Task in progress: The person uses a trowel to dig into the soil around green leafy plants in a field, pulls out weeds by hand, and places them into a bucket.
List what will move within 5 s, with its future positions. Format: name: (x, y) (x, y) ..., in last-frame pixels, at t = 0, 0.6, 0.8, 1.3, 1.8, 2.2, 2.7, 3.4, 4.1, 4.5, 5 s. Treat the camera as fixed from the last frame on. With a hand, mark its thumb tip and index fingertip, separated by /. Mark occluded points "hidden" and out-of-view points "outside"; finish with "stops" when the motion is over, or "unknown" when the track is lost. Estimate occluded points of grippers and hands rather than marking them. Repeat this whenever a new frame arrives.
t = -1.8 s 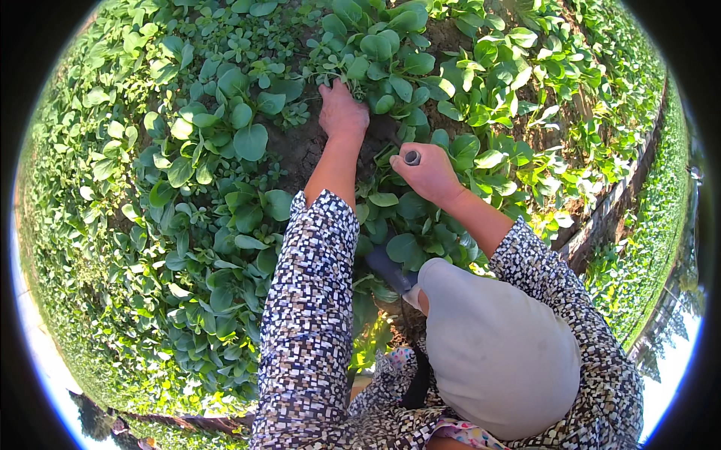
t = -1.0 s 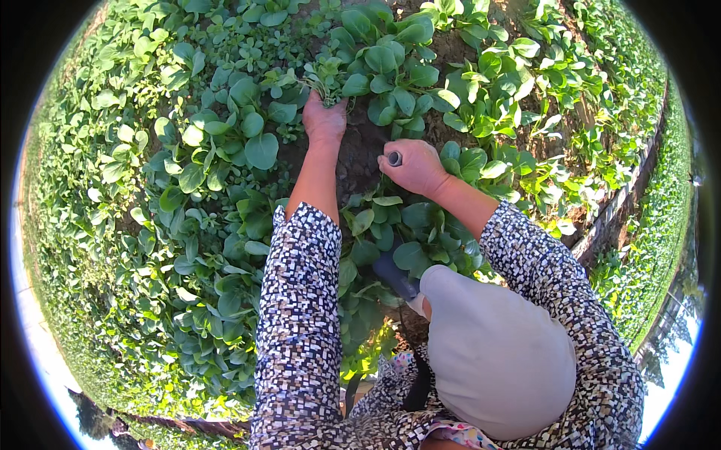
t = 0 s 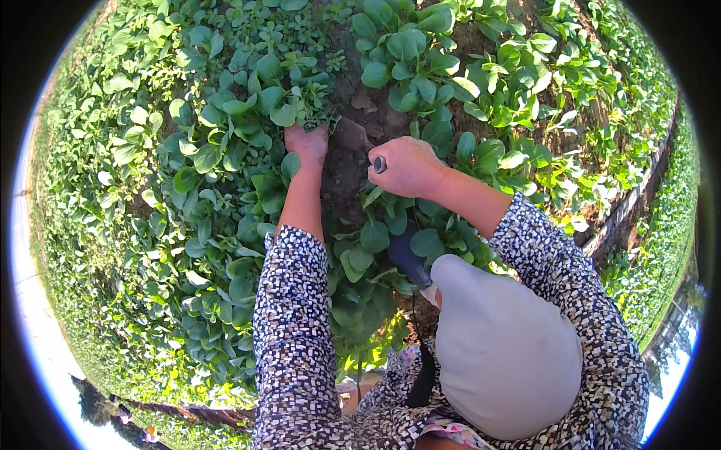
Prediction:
metal hand trowel: (362, 145) (374, 142) (351, 148) (390, 141) (393, 134) (455, 138) outside (256, 432) outside (404, 167) (352, 162)
bunch of small-leaved green weeds: (310, 108) (281, 119) (275, 117) (323, 85) (282, 118) (284, 150) (258, 312) outside hidden hidden hidden
left hand: (324, 119)/(300, 108) (301, 125)/(283, 117) (293, 121)/(277, 117) (343, 107)/(325, 99) (294, 113)/(306, 109) (286, 150)/(298, 143) (288, 232)/(298, 225) outside (243, 358)/(223, 345) (339, 217)/(332, 200) (303, 171)/(289, 135)
right hand: (381, 171)/(392, 173) (383, 174)/(397, 176) (363, 170)/(374, 171) (398, 172)/(409, 177) (400, 164)/(409, 169) (453, 172)/(463, 181) outside/(351, 446) (271, 446)/(300, 425) outside/(497, 413) (423, 199)/(442, 202) (371, 183)/(391, 177)

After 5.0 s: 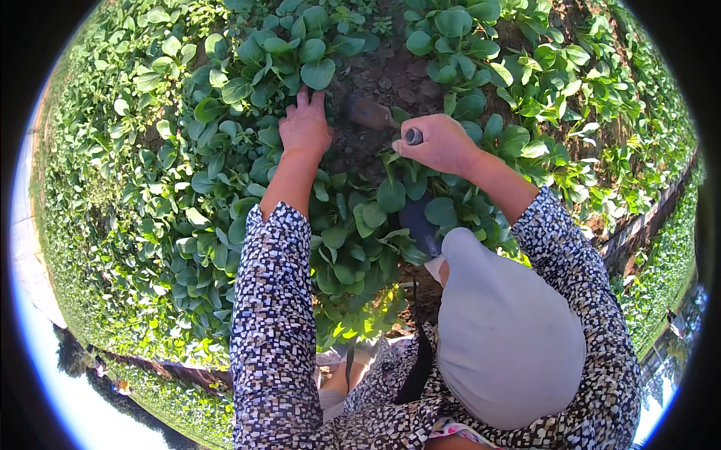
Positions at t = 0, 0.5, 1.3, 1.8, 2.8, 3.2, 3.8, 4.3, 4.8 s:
metal hand trowel: (383, 119) (366, 115) (384, 112) (364, 121) (356, 115) (424, 76) (410, 54) (378, 42) (384, 27)
bunch of weeds with reddish stems: hidden hidden (278, 121) (280, 118) (285, 113) (352, 96) (352, 86) (335, 101) (357, 115)
left hand: (326, 126)/(319, 88) (324, 120)/(312, 101) (291, 123)/(289, 120) (308, 110)/(271, 90) (270, 97)/(274, 95) (362, 87)/(360, 87) (370, 93)/(358, 83) (354, 105)/(339, 90) (365, 129)/(349, 113)
right hand: (398, 142)/(419, 141) (378, 131)/(398, 131) (409, 143)/(427, 141) (383, 138)/(401, 139) (375, 140)/(387, 140) (431, 98)/(441, 112) (412, 71)/(422, 84) (374, 58)/(386, 67) (377, 38)/(387, 46)

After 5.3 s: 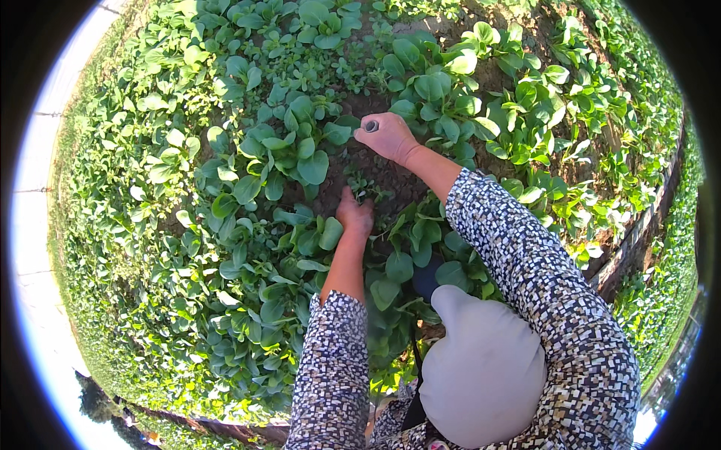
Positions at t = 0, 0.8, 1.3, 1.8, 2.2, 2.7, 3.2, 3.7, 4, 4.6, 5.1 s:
metal hand trowel: (363, 119) (365, 135) (357, 128) (390, 153) (380, 60) (405, 151) (278, 114) (418, 157) (418, 97) (427, 116) (424, 95)
bunch of weeds with reddish stems: (363, 186) (353, 192) (353, 191) (354, 189) (359, 185) (344, 161) (369, 168) (369, 168) (369, 168) (394, 172) (355, 168)
left hand: (371, 198)/(356, 188) (372, 201)/(353, 190) (372, 200)/(356, 189) (373, 199)/(357, 188) (376, 197)/(361, 185) (362, 172)/(336, 139) (369, 185)/(359, 166) (369, 175)/(343, 138) (386, 186)/(374, 135) (395, 182)/(393, 157) (388, 179)/(368, 164)
right hand: (361, 134)/(371, 137) (365, 151)/(374, 150) (360, 141)/(370, 138) (404, 183)/(417, 186) (402, 105)/(408, 105) (458, 176)/(457, 171) (332, 126)/(332, 125) (471, 183)/(469, 176) (451, 138)/(457, 137) (447, 114)/(464, 125) (445, 95)/(458, 108)

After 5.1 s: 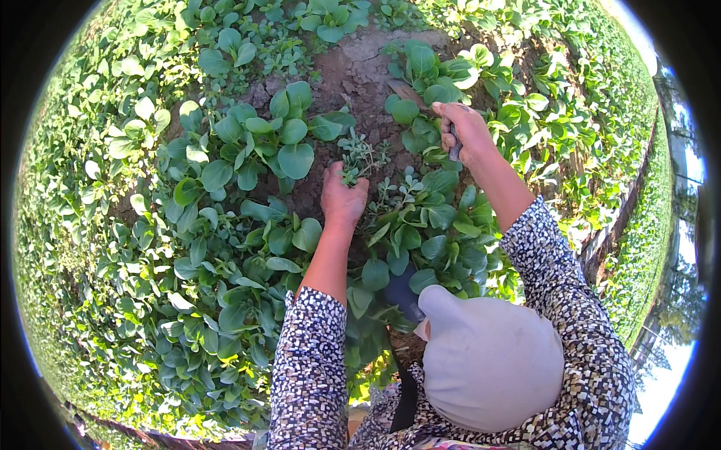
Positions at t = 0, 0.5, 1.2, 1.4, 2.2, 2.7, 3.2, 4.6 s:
metal hand trowel: (418, 101) (424, 95) (431, 109) (426, 107) (364, 111) (361, 147) (339, 134) (418, 115)
bunch of weeds with reddish stems: (362, 157) (354, 162) (360, 150) (365, 155) (356, 152) (354, 162) (352, 165) (379, 127)
left hand: (363, 181)/(344, 164) (364, 180)/(341, 161) (349, 170)/(341, 128) (350, 175)/(364, 130) (321, 161)/(302, 121) (315, 186)/(280, 143) (317, 188)/(280, 146) (343, 165)/(333, 150)
right hand: (439, 105)/(450, 119) (427, 95)/(436, 106) (438, 152)/(446, 155) (433, 146)/(438, 147) (381, 142)/(397, 145) (374, 168)/(386, 176) (349, 152)/(362, 155) (431, 144)/(439, 160)

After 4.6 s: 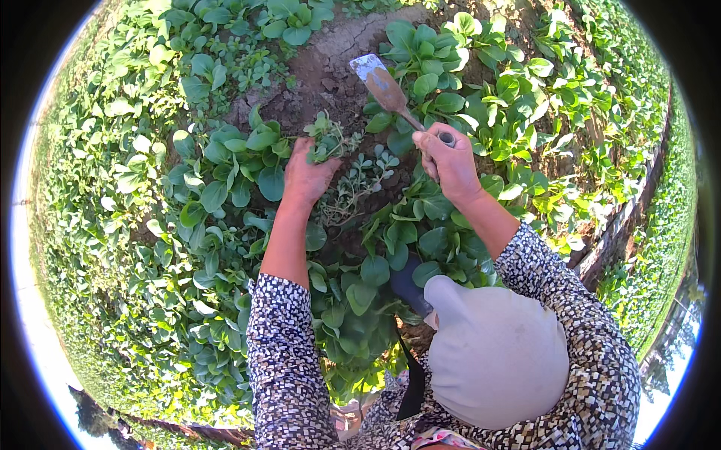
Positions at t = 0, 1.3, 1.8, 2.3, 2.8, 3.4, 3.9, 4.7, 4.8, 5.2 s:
metal hand trowel: (399, 105) (387, 147) (383, 146) (361, 176) (379, 147) (374, 176) (380, 170) (146, 393) outside outside
bunch of weeds with reddish stems: (331, 142) (317, 175) (324, 171) (323, 179) (264, 215) (346, 245) (287, 275) outside outside hidden
left hand: (338, 163)/(327, 149) (329, 195)/(317, 176) (331, 178)/(325, 162) (311, 157)/(290, 145) (246, 183)/(269, 167) (334, 206)/(327, 202) (284, 271)/(273, 251) outside outside outside/(209, 448)
right hand: (417, 134)/(428, 150) (397, 167)/(412, 174) (403, 170)/(419, 181) (379, 203)/(395, 200) (397, 164)/(412, 174) (397, 200)/(417, 201) (408, 176)/(424, 187) (218, 420)/(289, 392) outside outside/(387, 443)

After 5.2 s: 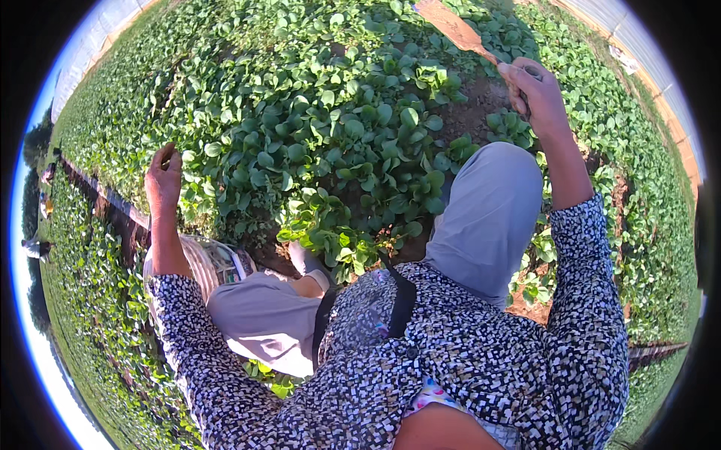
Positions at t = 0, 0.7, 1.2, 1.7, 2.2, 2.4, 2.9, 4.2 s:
metal hand trowel: (479, 48) (472, 133) (463, 116) (443, 122) (433, 123) (436, 122) (435, 118) (416, 128)
left hand: (182, 153)/(177, 143) (430, 118)/(431, 108) (437, 161)/(436, 145) (420, 103)/(422, 96) (397, 121)/(400, 110) (394, 111)/(392, 109) (395, 103)/(383, 99) (396, 114)/(379, 101)
right hand: (506, 64)/(518, 83) (477, 147)/(487, 157) (468, 127)/(476, 137) (451, 136)/(460, 141) (438, 136)/(442, 142) (437, 132)/(443, 138) (446, 129)/(453, 134) (422, 141)/(428, 145)

